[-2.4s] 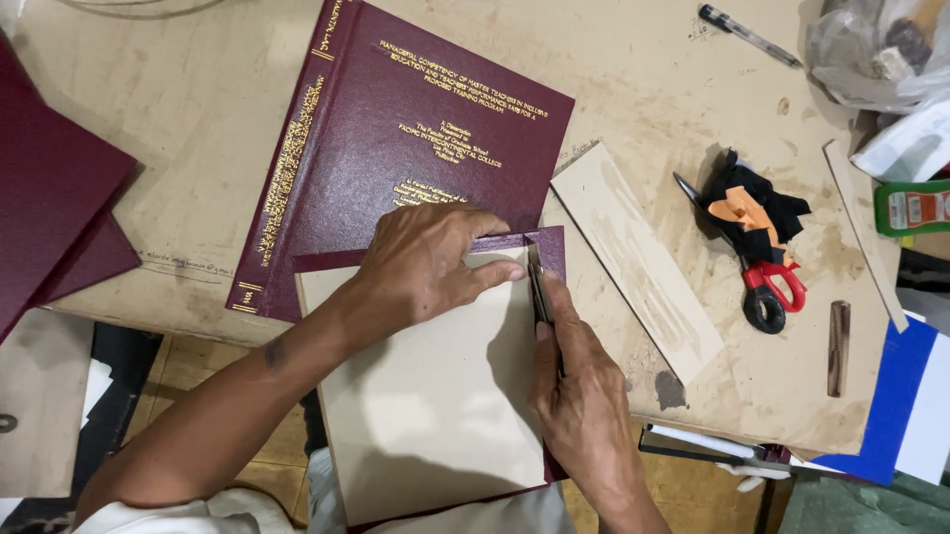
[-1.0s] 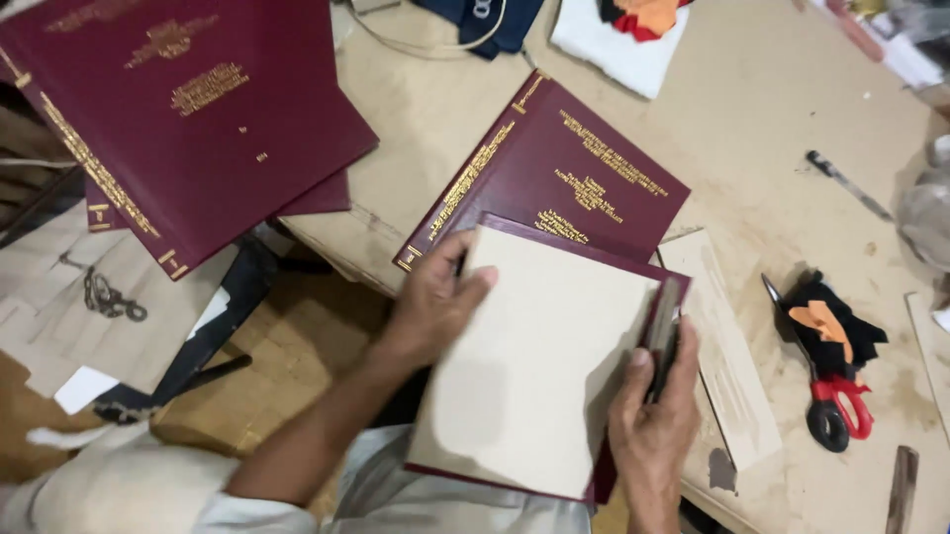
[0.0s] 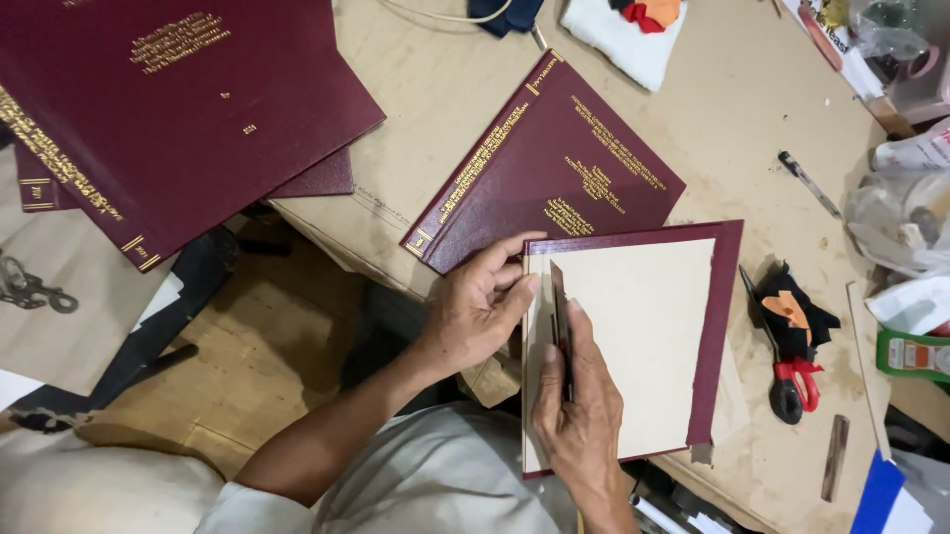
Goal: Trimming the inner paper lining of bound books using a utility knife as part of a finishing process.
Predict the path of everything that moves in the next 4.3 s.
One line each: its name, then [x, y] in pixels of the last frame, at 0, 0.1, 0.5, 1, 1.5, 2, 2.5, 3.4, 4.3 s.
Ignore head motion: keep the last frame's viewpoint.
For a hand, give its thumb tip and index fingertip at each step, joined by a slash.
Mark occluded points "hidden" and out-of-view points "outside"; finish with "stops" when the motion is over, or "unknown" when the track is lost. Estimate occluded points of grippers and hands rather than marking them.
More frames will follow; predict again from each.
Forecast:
maroon book cover with cream lining: [626, 347] [623, 345] [616, 336] [634, 338] [692, 371] [762, 428] stops
utility knife: [561, 329] [561, 326] [560, 322] [554, 330] [644, 363] [690, 400] stops
left hand: [538, 282]/[548, 236] [539, 282]/[547, 235] [532, 273]/[547, 232] [529, 275]/[547, 240] [612, 284]/[616, 235] [691, 336]/[702, 281] [689, 343]/[705, 289] [688, 347]/[709, 290] [681, 343]/[707, 290]
right hand: [552, 357]/[577, 308] [551, 355]/[576, 304] [550, 352]/[573, 299] [545, 360]/[570, 314] [623, 387]/[664, 349] [673, 430]/[715, 383] [674, 419]/[722, 373] [668, 415]/[719, 374] [668, 419]/[711, 371]

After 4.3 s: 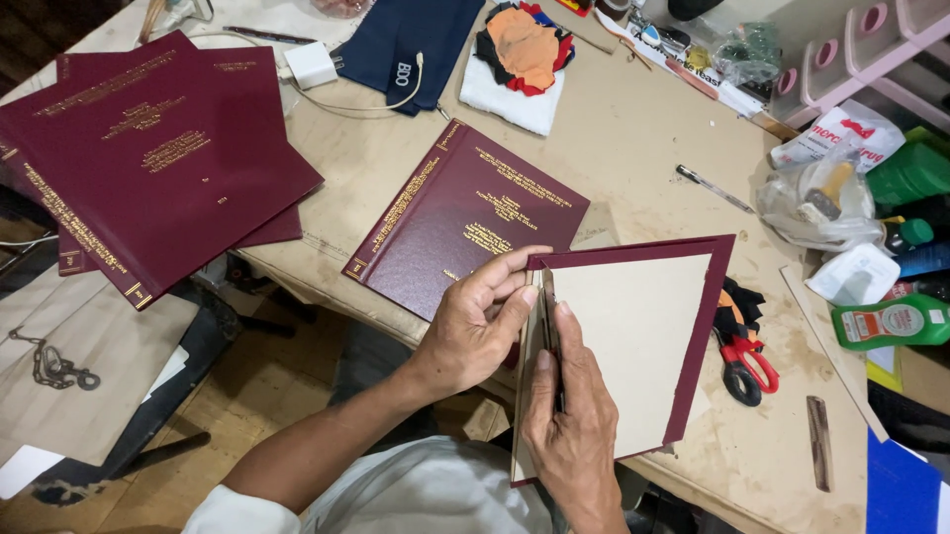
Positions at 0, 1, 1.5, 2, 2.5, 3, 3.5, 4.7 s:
maroon book cover with cream lining: [616, 356] [618, 353] [530, 277] [584, 339] [582, 342] [589, 327] [589, 326] [579, 322]
utility knife: [551, 337] [547, 340] [599, 419] [594, 420] [590, 431] [529, 427] [523, 419] [517, 416]
left hand: [533, 292]/[550, 248] [533, 292]/[548, 251] [437, 326]/[417, 294] [478, 408]/[478, 380] [489, 411]/[496, 401] [487, 410]/[494, 395] stops
right hand: [546, 362]/[563, 310] [542, 373]/[558, 315] [612, 408]/[610, 353] [592, 418]/[598, 358] [594, 426]/[592, 366] [521, 446]/[515, 409] [504, 429]/[497, 399] [505, 420]/[492, 394]

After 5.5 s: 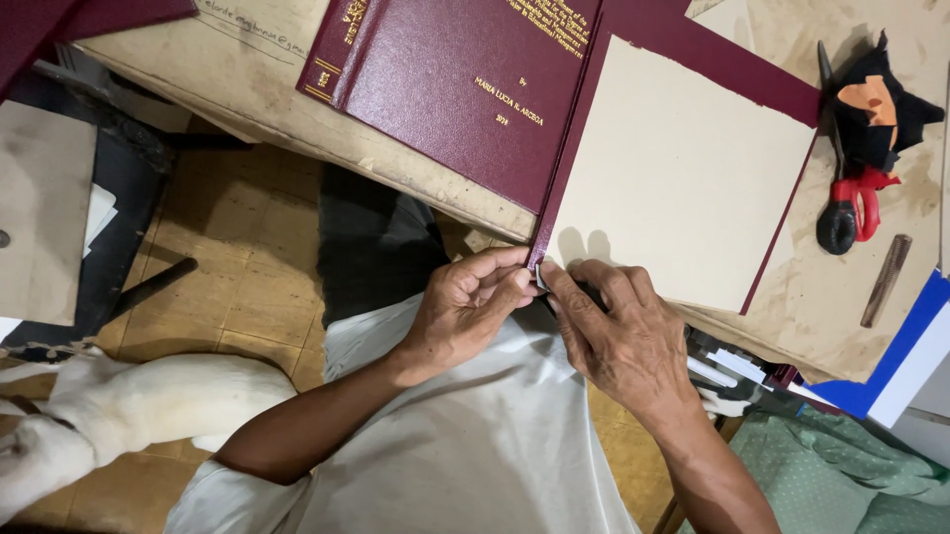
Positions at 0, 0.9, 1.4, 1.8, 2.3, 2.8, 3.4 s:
utility knife: [579, 294] [579, 293] [580, 294] [579, 294] [572, 291] [583, 291] [627, 299]
left hand: [527, 276]/[539, 254] [527, 276]/[539, 253] [526, 277]/[538, 255] [528, 276]/[541, 254] [526, 278]/[540, 254] [528, 277]/[540, 254] [547, 258]/[556, 251]
right hand: [562, 296]/[544, 264] [563, 298]/[545, 266] [564, 296]/[545, 265] [562, 295]/[535, 259] [565, 299]/[547, 265] [565, 298]/[557, 260] [607, 293]/[603, 260]

